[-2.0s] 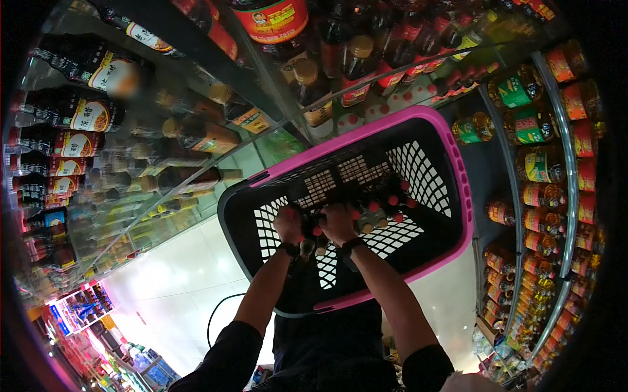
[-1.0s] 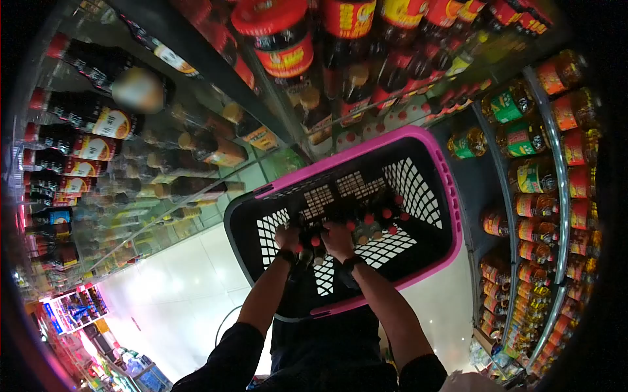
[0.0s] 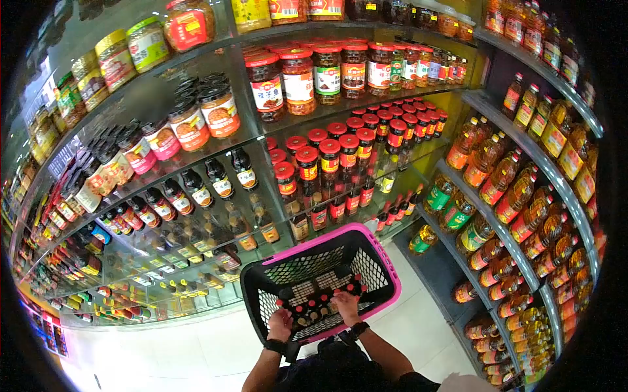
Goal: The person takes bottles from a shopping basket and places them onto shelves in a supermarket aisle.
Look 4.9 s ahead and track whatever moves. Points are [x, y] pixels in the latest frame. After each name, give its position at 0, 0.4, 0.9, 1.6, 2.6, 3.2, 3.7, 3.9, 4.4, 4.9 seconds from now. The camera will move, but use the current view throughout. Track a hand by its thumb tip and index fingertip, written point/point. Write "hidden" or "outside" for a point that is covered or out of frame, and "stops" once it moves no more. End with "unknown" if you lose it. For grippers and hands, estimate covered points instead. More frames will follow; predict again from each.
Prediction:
clear bottle with yellow cap and label: [389, 180] [389, 180] [389, 180] [389, 180] [389, 180] [397, 177] [427, 215] [446, 221] [457, 249] [419, 266]
left hand: [280, 309]/[283, 309] [281, 335]/[283, 333] [327, 324]/[327, 323] [425, 266]/[425, 266] [412, 206]/[412, 204] [406, 204]/[408, 204] [417, 210]/[419, 216] [435, 214]/[435, 218] [453, 248]/[443, 253] [400, 273]/[393, 275]
right hand: [333, 295]/[332, 293] [334, 326]/[335, 324] [395, 310]/[392, 310] [460, 270]/[458, 269] [409, 161]/[408, 155] [404, 153]/[406, 155] [444, 180]/[446, 183] [461, 188]/[461, 194] [489, 230]/[483, 232] [462, 242]/[456, 243]

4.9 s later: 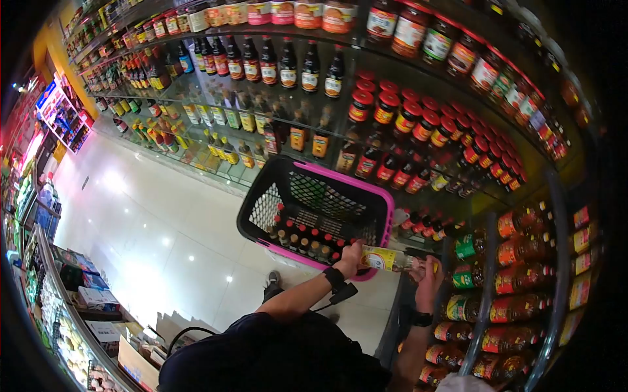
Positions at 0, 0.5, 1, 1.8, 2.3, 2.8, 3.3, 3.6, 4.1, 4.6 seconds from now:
clear bottle with yellow cap and label: [388, 260] [313, 190] [293, 194] [282, 201] [278, 206] stops
left hand: [367, 242]/[361, 242] [279, 213]/[278, 207] [260, 205]/[262, 205] [253, 202]/[251, 203] [255, 208]/[254, 207] [261, 198]/[264, 198] [242, 206]/[246, 206] [205, 199]/[209, 198] [154, 189]/[158, 188] [150, 178]/[155, 178]
right hand: [437, 260]/[432, 259] [321, 175]/[325, 177] [291, 181]/[298, 181] [276, 195]/[283, 190] [286, 194]/[292, 190] [299, 234]/[303, 229] [277, 212]/[282, 207] [243, 213]/[252, 207] [223, 195]/[237, 191] [223, 173]/[235, 169]

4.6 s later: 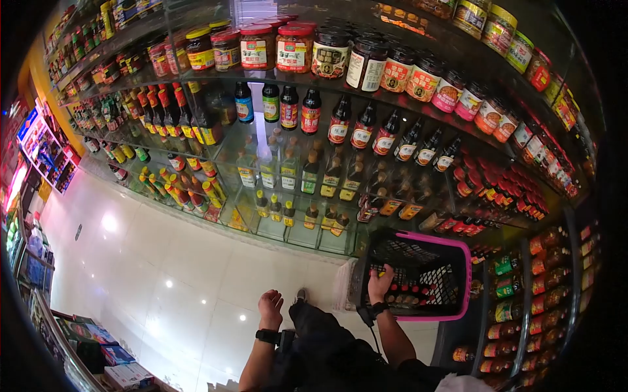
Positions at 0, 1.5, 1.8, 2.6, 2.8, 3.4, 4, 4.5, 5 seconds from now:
dark bottle with gold cap and maroon label: [369, 207] [339, 227] [362, 253] [402, 261] [393, 261] [378, 270] [378, 273] hidden hidden
left hand: [269, 291]/[273, 288] [304, 205]/[308, 212] [323, 226]/[324, 236] [387, 256]/[389, 260] [389, 257]/[391, 261] [386, 260]/[388, 263] [386, 259]/[388, 262] [380, 264]/[381, 267] [358, 264]/[355, 266]
right hand: [373, 269]/[385, 263] [365, 205]/[365, 207] [389, 234]/[389, 235] [412, 245]/[414, 245] [404, 245]/[406, 246] [387, 256]/[391, 253] [387, 265]/[390, 258] [406, 260]/[408, 256] [378, 278]/[386, 272]

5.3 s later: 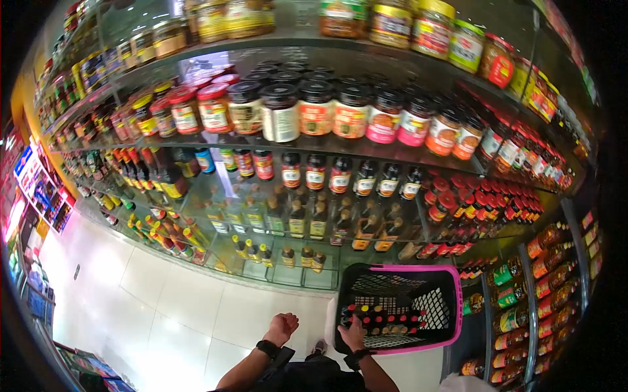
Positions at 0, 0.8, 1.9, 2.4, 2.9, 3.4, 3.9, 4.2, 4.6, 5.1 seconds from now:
dark bottle with gold cap and orange-white label: hidden hidden [129, 155] [129, 155] [129, 155] [129, 155] [127, 152] [120, 161] [109, 178] [101, 223]
dark bottle with gold cap and orange-white label: hidden hidden [126, 162] [126, 162] [126, 162] [126, 162] [125, 160] [123, 166] [115, 182] [112, 233]
left hand: [287, 314]/[290, 314] [187, 324]/[187, 324] [115, 286]/[114, 286] [86, 249]/[86, 248] [70, 200]/[73, 199] [89, 147]/[92, 144] [99, 137]/[102, 135] [91, 138]/[94, 135] [82, 150]/[83, 152] [76, 187]/[76, 189]
right hand: [337, 325]/[352, 313] [300, 329]/[316, 318] [153, 272]/[156, 270] [96, 217]/[97, 213] [82, 171]/[82, 163] [91, 147]/[95, 141] [91, 142]/[97, 141] [89, 146]/[94, 143] [83, 156]/[86, 155] [82, 196]/[86, 196]

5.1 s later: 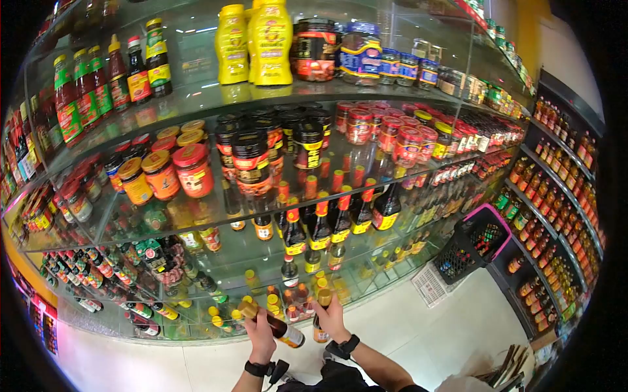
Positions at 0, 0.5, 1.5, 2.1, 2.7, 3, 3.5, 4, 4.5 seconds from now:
dark bottle with gold cap and orange-white label: [278, 327] [354, 328] [489, 251] [494, 232] [494, 216] [489, 211] [476, 214] [470, 221] [469, 224]
dark bottle with gold cap and orange-white label: [322, 319] [394, 318] [507, 270] [516, 233] [510, 212] [503, 206] [487, 209] [478, 215] [473, 221]
left hand: [260, 302]/[263, 305] [365, 307]/[366, 308] [500, 227]/[500, 229] [502, 211]/[501, 214] [499, 200]/[499, 201] [495, 197]/[493, 198] [483, 203]/[481, 204] [476, 212]/[473, 212] [472, 218]/[470, 217]
right hand: [314, 296]/[321, 292] [408, 295]/[412, 292] [517, 248]/[518, 249] [521, 216]/[521, 216] [514, 199]/[514, 200] [506, 198]/[506, 197] [489, 204]/[489, 201] [481, 210]/[480, 207] [476, 218]/[474, 214]

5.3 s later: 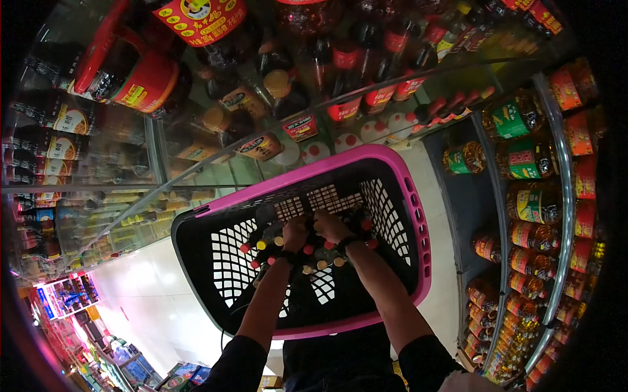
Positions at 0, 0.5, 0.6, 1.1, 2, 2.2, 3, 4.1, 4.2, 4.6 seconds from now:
dark bottle with gold cap and orange-white label: [298, 226] [297, 230] [298, 235] [307, 273] hidden hidden hidden hidden hidden hidden
dark bottle with gold cap and orange-white label: [320, 222] [313, 226] [315, 231] [328, 261] hidden hidden hidden hidden hidden hidden
left hand: [306, 224]/[305, 216] [306, 228]/[305, 221] [302, 234]/[301, 226] [283, 292]/[285, 287] [212, 359]/[213, 357] [206, 368]/[208, 366] [175, 369]/[176, 366] [113, 337]/[113, 336] stops
right hand: [320, 231]/[318, 221] [310, 229]/[308, 215] [309, 231]/[310, 221] [360, 255]/[359, 251] [265, 351]/[267, 341] [257, 346]/[264, 336] [195, 341]/[196, 335] [116, 310]/[114, 305] [113, 308]/[111, 303] [104, 303]/[103, 298]

